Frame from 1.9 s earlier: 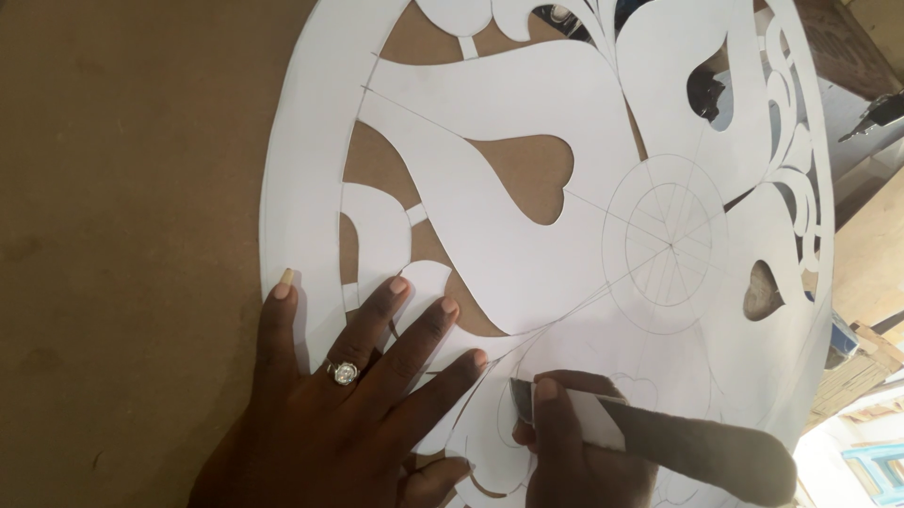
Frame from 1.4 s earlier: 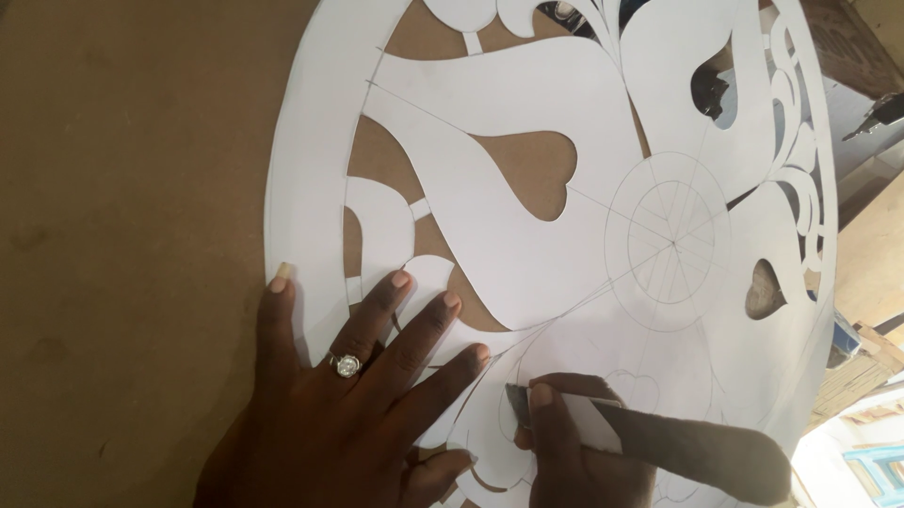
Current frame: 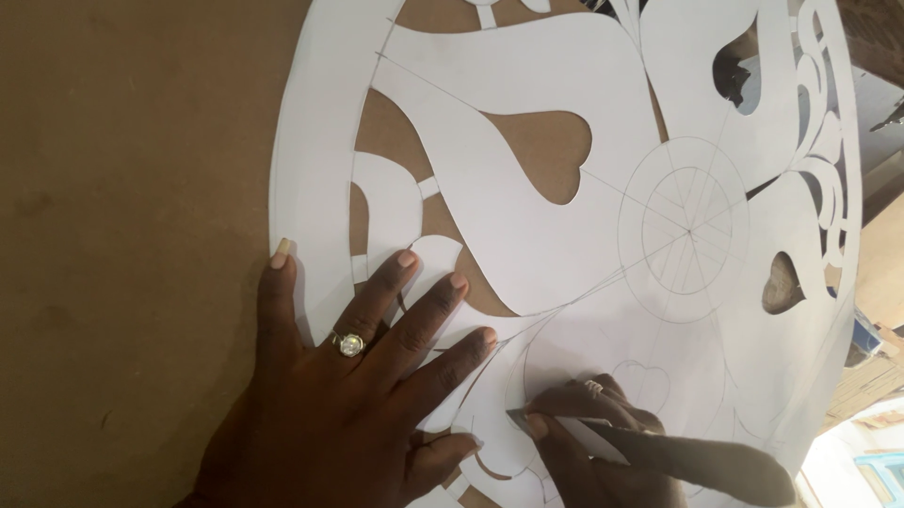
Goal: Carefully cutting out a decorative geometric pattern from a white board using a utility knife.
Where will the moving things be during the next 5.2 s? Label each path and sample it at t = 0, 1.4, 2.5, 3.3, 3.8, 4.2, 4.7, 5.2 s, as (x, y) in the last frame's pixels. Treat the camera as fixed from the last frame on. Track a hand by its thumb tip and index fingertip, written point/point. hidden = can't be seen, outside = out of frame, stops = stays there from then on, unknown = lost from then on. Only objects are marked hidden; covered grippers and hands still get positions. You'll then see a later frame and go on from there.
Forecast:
round white cut-out pattern board: (614, 234) (635, 376) (620, 377) (620, 377) (620, 377) (620, 377) (644, 353) (651, 245)
utility knife with taped grip: (657, 452) (527, 459) (628, 430) (629, 431) (626, 441) (623, 444) (630, 445) (739, 352)
left hand: (476, 447)/(480, 337) (469, 365)/(488, 274) (466, 361)/(477, 279) (468, 361)/(481, 278) (462, 360)/(478, 280) (470, 367)/(486, 282) (448, 402)/(467, 315) (468, 452)/(455, 328)
right hand: (532, 414)/(539, 410) (499, 424)/(508, 415) (518, 382)/(517, 387) (510, 401)/(513, 391) (512, 414)/(512, 402) (517, 422)/(515, 408) (591, 399)/(591, 385) (642, 299)/(635, 295)

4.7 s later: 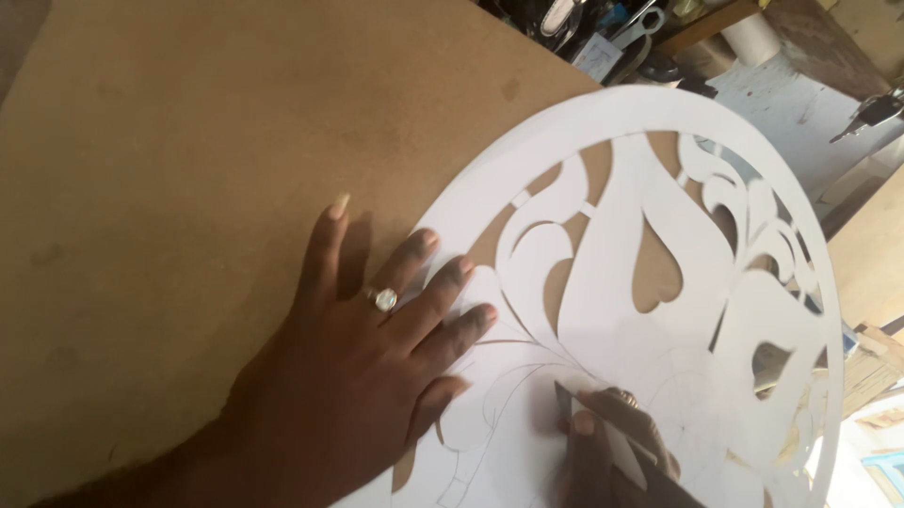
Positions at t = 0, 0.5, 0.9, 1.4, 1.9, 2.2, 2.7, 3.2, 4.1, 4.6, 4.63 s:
round white cut-out pattern board: (633, 356) (640, 258) (624, 273) stops
utility knife with taped grip: (629, 454) (721, 360) (676, 405) (673, 392) (673, 375) (672, 377) (670, 379) (666, 382) (658, 388) (651, 396) (651, 398)
left hand: (461, 395)/(477, 319) (479, 444)/(466, 332) (479, 436)/(481, 327) (470, 438)/(487, 341) (472, 434)/(484, 339) (473, 435)/(483, 344) stops
right hand: (590, 410)/(590, 398) (631, 315)/(626, 312) (588, 347)/(579, 348) (584, 337)/(574, 341) (582, 331)/(571, 340) (578, 332)/(567, 342) (572, 334)/(565, 345) (568, 340)/(562, 348) (557, 357)/(553, 364) (547, 358)/(545, 377) (546, 359)/(545, 378)

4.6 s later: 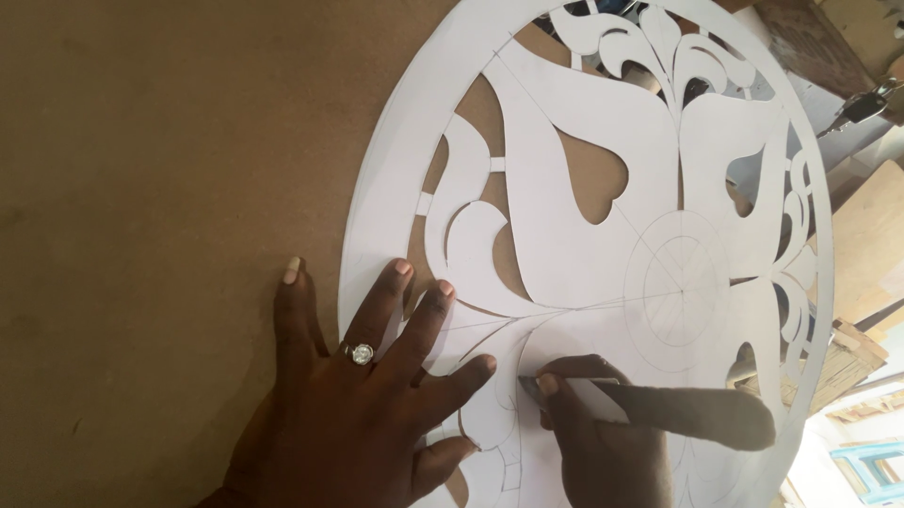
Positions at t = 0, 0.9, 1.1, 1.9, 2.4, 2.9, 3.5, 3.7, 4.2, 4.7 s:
round white cut-out pattern board: (620, 281) (620, 281) (620, 281) (620, 281) (620, 281) (620, 281) (620, 281) (620, 281) (620, 281) (627, 329)
utility knife with taped grip: (647, 405) (637, 431) (637, 435) (636, 462) (632, 472) (628, 480) (621, 483) (621, 484) (620, 485) (565, 496)
left hand: (469, 462)/(480, 372) (477, 454)/(485, 363) (476, 453)/(486, 362) (477, 454)/(485, 360) (475, 451)/(482, 363) (475, 451)/(482, 362) (473, 452)/(477, 362) (474, 452)/(477, 363) (472, 453)/(477, 360) (464, 430)/(487, 350)
right hand: (541, 368)/(540, 385) (537, 401)/(540, 401) (537, 411)/(541, 404) (540, 435)/(541, 435) (544, 452)/(543, 447) (541, 458)/(541, 454) (539, 465)/(539, 466) (538, 465)/(537, 463) (542, 461)/(546, 462) (532, 470)/(533, 464)

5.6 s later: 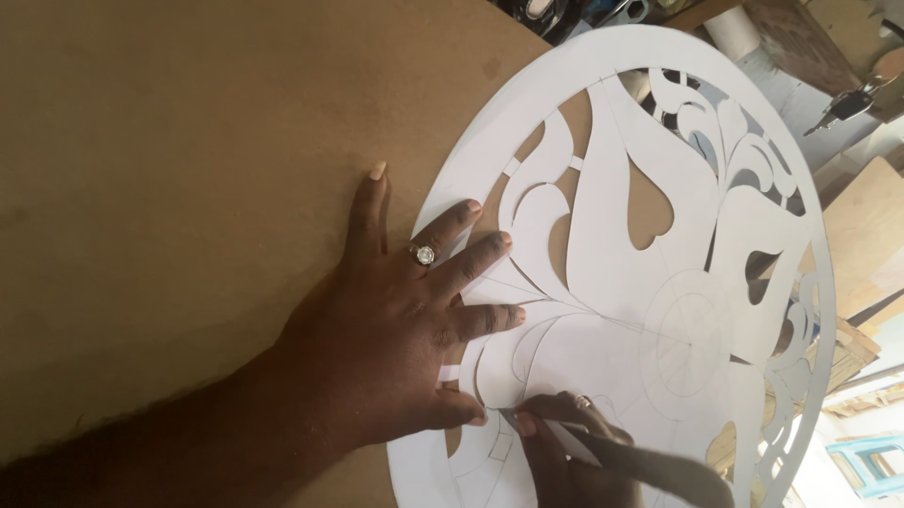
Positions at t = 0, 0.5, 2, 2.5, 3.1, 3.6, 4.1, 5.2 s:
round white cut-out pattern board: (633, 313) (633, 313) (633, 313) (624, 348) (592, 395) (598, 370) stops
utility knife with taped grip: (616, 454) (619, 449) (612, 470) (607, 466) (601, 463) (631, 422) (627, 396) (641, 452)
left hand: (479, 429)/(511, 322) (486, 423)/(509, 320) (478, 424)/(507, 314) (479, 399)/(524, 296) (486, 359)/(519, 297) (492, 359)/(519, 293) (494, 358)/(517, 292) (493, 329)/(508, 280)
right hand: (527, 413)/(526, 410) (526, 418)/(524, 424) (526, 427)/(527, 446) unknown

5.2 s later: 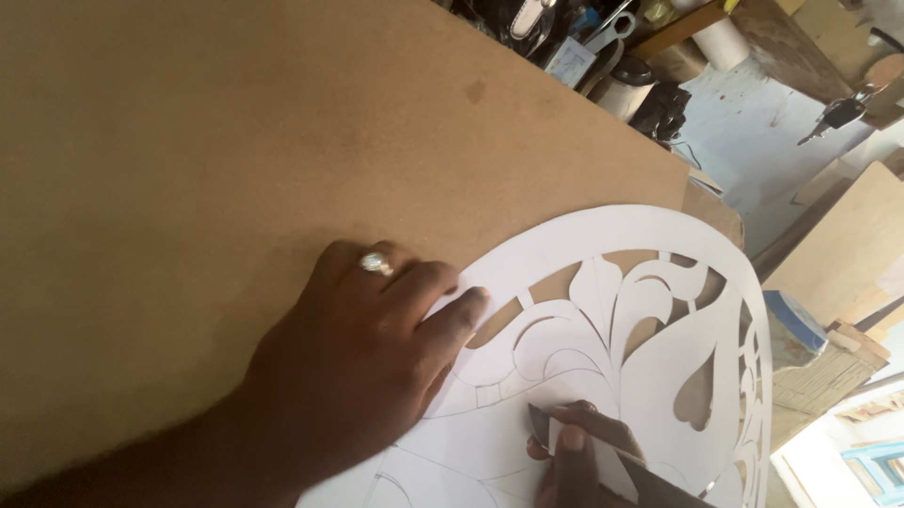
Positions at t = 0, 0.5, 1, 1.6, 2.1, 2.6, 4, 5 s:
round white cut-out pattern board: (593, 395) (599, 387) (598, 393) (570, 416) (519, 443) (512, 424) stops
utility knife with taped grip: (633, 478) (623, 467) (602, 480) (573, 496) (558, 497) (680, 289) (684, 269) (682, 275)
left hand: (464, 353)/(478, 302) (479, 442)/(492, 359) (462, 478)/(495, 384) (467, 435)/(492, 367) (480, 352)/(506, 281) (499, 384)/(520, 303) (504, 382)/(518, 300) (500, 384)/(512, 306)

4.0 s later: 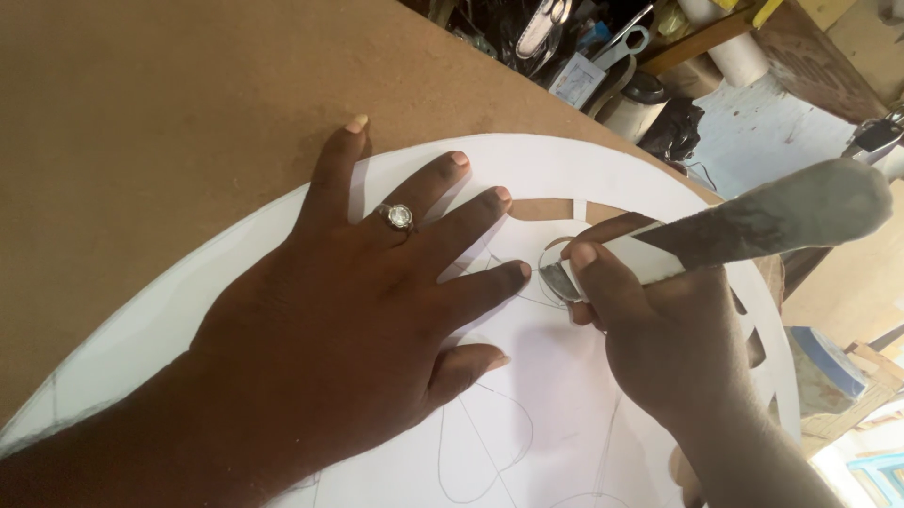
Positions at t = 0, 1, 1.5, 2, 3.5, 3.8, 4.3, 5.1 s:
utility knife with taped grip: (710, 237) (708, 246) (712, 251) (720, 263) (728, 259) (723, 261) (705, 288) (708, 301)
left hand: (497, 370)/(512, 267) (493, 372)/(505, 274) (489, 373)/(509, 275) (492, 369)/(512, 269) (491, 377)/(516, 266) (486, 372)/(510, 260) (494, 308)/(478, 267) (486, 287)/(471, 262)
right hand: (580, 248)/(577, 262) (572, 268)/(573, 274) (580, 283)/(575, 283) (593, 298)/(583, 279) (599, 292)/(590, 282) (593, 292)/(582, 282) (593, 281)/(578, 272) (615, 281)/(597, 263)

